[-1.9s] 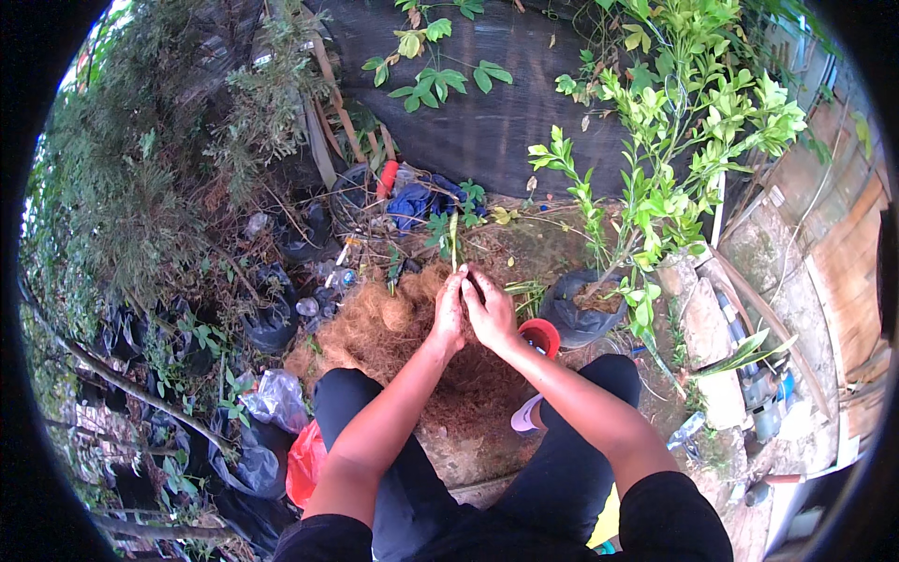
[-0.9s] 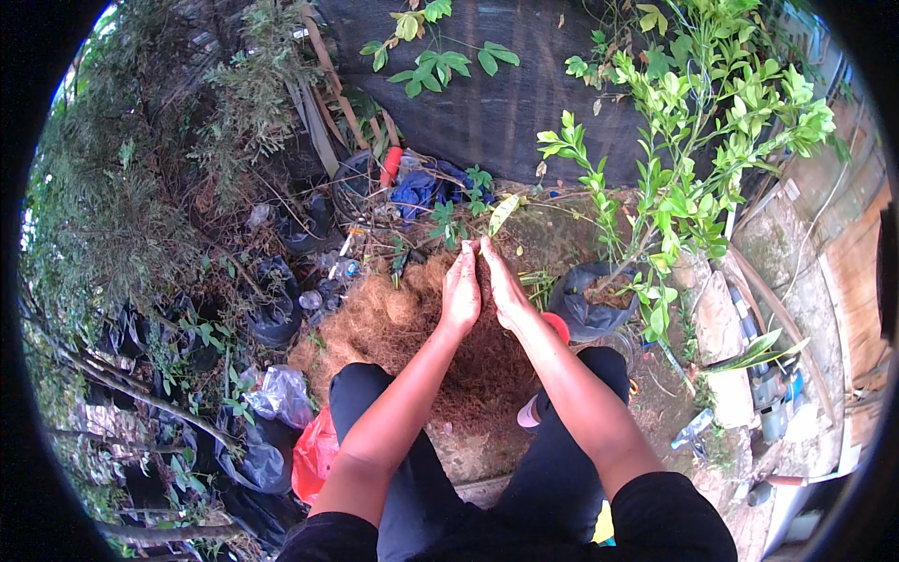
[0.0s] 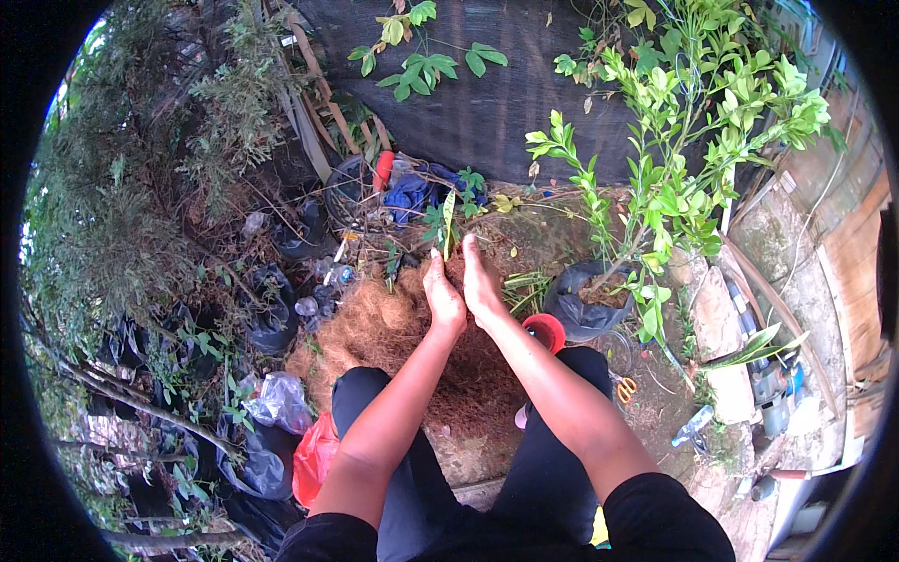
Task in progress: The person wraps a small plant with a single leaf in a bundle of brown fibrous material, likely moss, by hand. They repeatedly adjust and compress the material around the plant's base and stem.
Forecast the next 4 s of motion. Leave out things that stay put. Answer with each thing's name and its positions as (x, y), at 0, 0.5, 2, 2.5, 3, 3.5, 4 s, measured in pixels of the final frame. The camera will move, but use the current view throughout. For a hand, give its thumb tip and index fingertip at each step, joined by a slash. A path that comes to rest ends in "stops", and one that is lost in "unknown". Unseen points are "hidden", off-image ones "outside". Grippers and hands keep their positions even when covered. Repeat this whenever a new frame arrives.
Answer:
left hand: (433, 254)/(454, 248) (432, 250)/(454, 246) (445, 245)/(468, 237) (451, 249)/(467, 238) (446, 249)/(462, 238) stops
right hand: (462, 239)/(455, 253) (459, 244)/(456, 246) (474, 242)/(464, 241) (468, 244)/(464, 238) (462, 246)/(459, 238) (460, 250)/(458, 240) (456, 255)/(458, 246)

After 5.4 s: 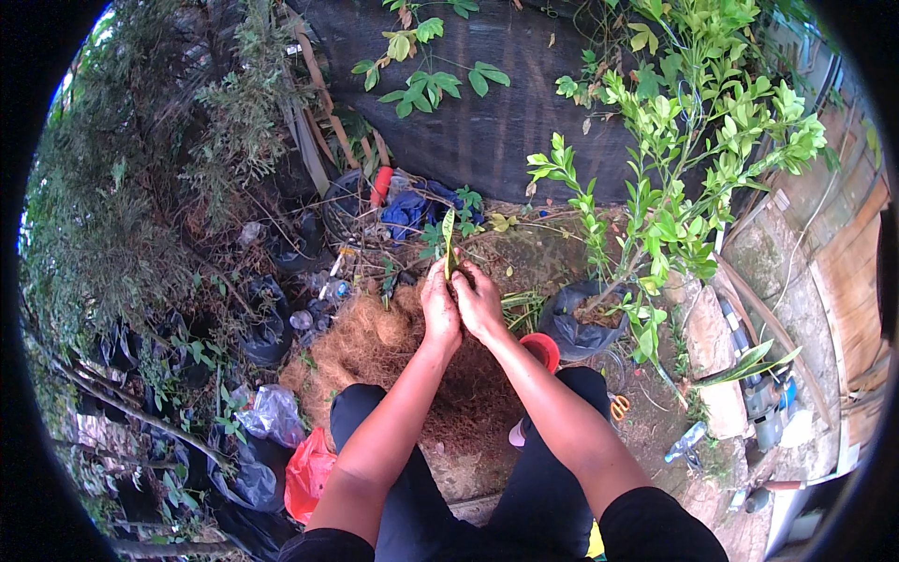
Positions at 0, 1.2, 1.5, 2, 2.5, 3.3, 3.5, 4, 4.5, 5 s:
right hand: (454, 272)/(455, 262) (458, 277)/(456, 264) (449, 274)/(452, 257) (469, 256)/(454, 256) (464, 264)/(456, 259) (459, 271)/(455, 260) (457, 273)/(455, 259) (457, 278)/(455, 263) (451, 281)/(452, 260) (463, 274)/(451, 275)

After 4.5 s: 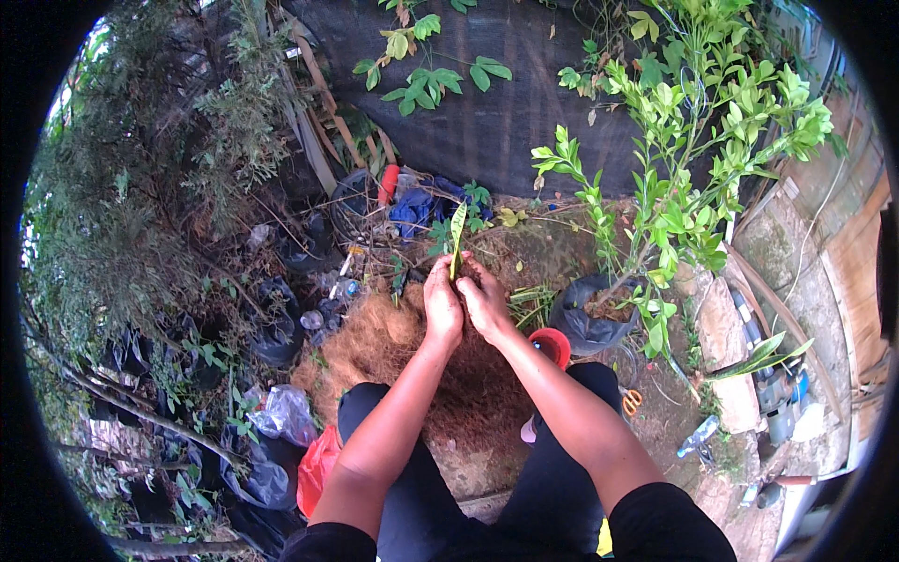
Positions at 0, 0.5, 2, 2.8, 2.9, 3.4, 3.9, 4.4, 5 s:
single-leaf plant wrapped in brown fiber: (458, 287) (466, 286) (437, 284) (460, 289) (458, 291) (456, 293) (459, 291) stops
left hand: (443, 266)/(462, 256) (449, 274)/(463, 258) (419, 276)/(442, 268) (421, 260)/(453, 256) (421, 260)/(452, 256) (417, 268)/(450, 259) (431, 267)/(455, 274) (429, 259)/(460, 264) (437, 264)/(461, 264)
right hand: (458, 277)/(458, 256) (470, 270)/(458, 272) (439, 274)/(445, 257) (442, 283)/(454, 272) (439, 285)/(449, 273) (437, 286)/(436, 271) (441, 279)/(442, 277) (455, 259)/(446, 271) (455, 267)/(448, 267)

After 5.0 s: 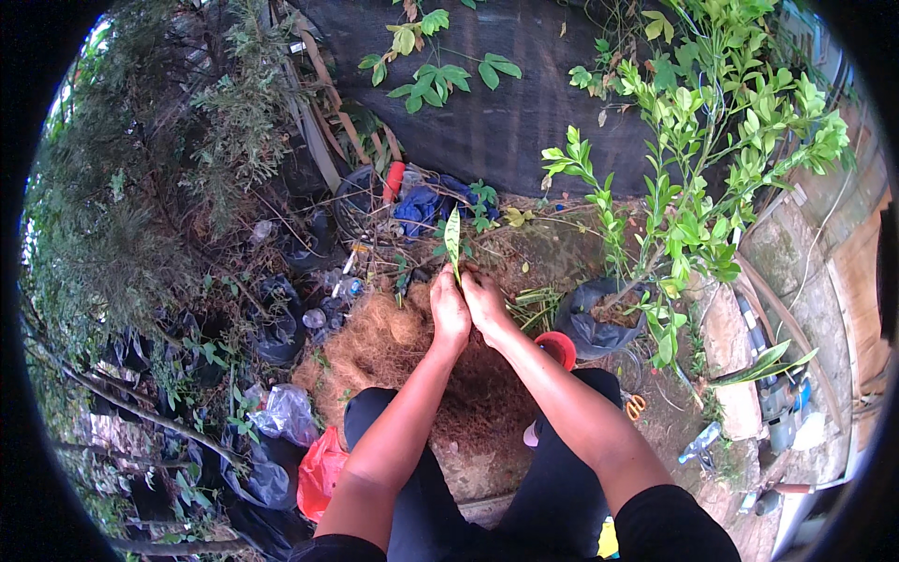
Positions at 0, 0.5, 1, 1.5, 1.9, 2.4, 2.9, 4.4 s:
single-leaf plant wrapped in brown fiber: (462, 289) (464, 289) (460, 289) (467, 290) (455, 308) (412, 332) (402, 337) (457, 305)
left hand: (443, 268)/(468, 268) (446, 268)/(473, 266) (446, 267)/(473, 268) (442, 257)/(467, 256) (437, 268)/(462, 279) (405, 296)/(423, 312) (395, 311)/(407, 320) (431, 283)/(468, 279)
right hand: (461, 270)/(454, 270) (469, 270)/(456, 271) (462, 277)/(454, 280) (470, 265)/(459, 254) (488, 262)/(472, 272) (476, 364)/(481, 366) (471, 390)/(469, 377) (462, 274)/(460, 291)

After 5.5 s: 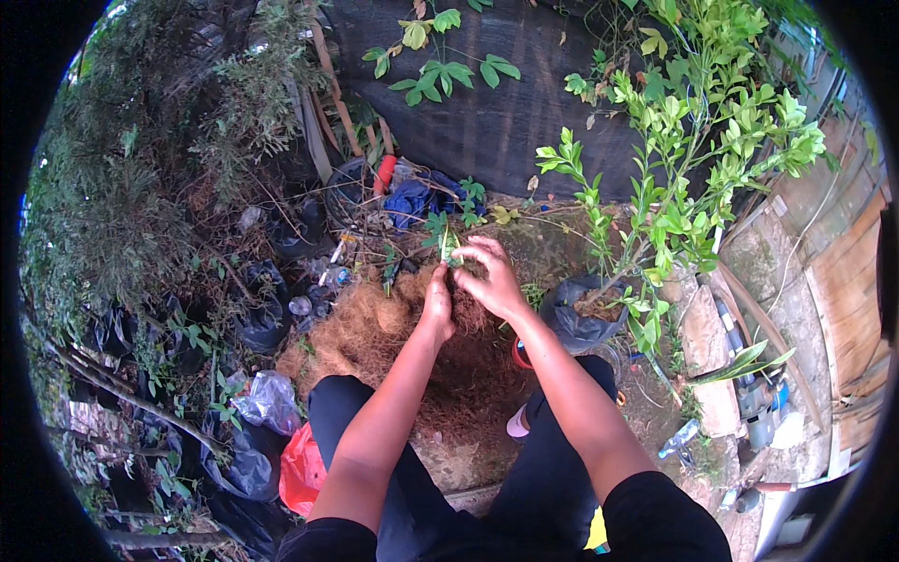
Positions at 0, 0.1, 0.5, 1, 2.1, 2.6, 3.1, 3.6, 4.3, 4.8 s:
single-leaf plant wrapped in brown fiber: (462, 294) (464, 291) (465, 296) (464, 294) (462, 295) (457, 293) (435, 286) (426, 282) stops
left hand: (443, 262)/(460, 264) (443, 262)/(457, 266) (444, 264)/(464, 269) (443, 264)/(469, 271) (441, 264)/(467, 271) (433, 265)/(461, 267) (408, 261)/(440, 259) (398, 260)/(420, 253) (415, 255)/(421, 254) (405, 256)/(411, 256)
right hand: (459, 278)/(458, 256) (460, 296)/(456, 273) (455, 286)/(458, 278) (479, 262)/(481, 254) (486, 264)/(487, 261) (478, 280)/(478, 276) (468, 295)/(476, 291) (446, 311)/(454, 316) (443, 315)/(443, 313) (455, 296)/(450, 294)

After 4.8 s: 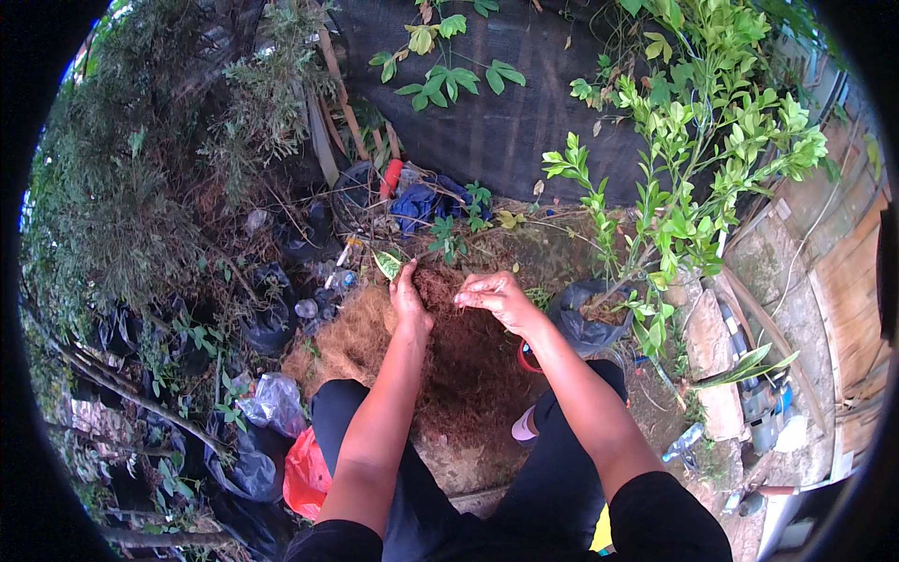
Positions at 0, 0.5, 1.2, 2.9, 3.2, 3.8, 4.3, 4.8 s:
single-leaf plant wrapped in brown fiber: (430, 287) (434, 283) (432, 282) (440, 291) (438, 290) (424, 288) (366, 304) (331, 321)
left hand: (412, 260)/(419, 260) (416, 259)/(423, 258) (404, 256)/(423, 257) (428, 262)/(430, 261) (422, 261)/(427, 260) (408, 260)/(416, 261) (353, 280)/(356, 283) (319, 300)/(318, 300)
right hand: (463, 299)/(457, 298) (457, 314)/(465, 300) (480, 275)/(473, 277) (474, 299)/(471, 296) (480, 287)/(477, 284) (498, 262)/(495, 263) (467, 322)/(467, 321) (377, 320)/(394, 319)

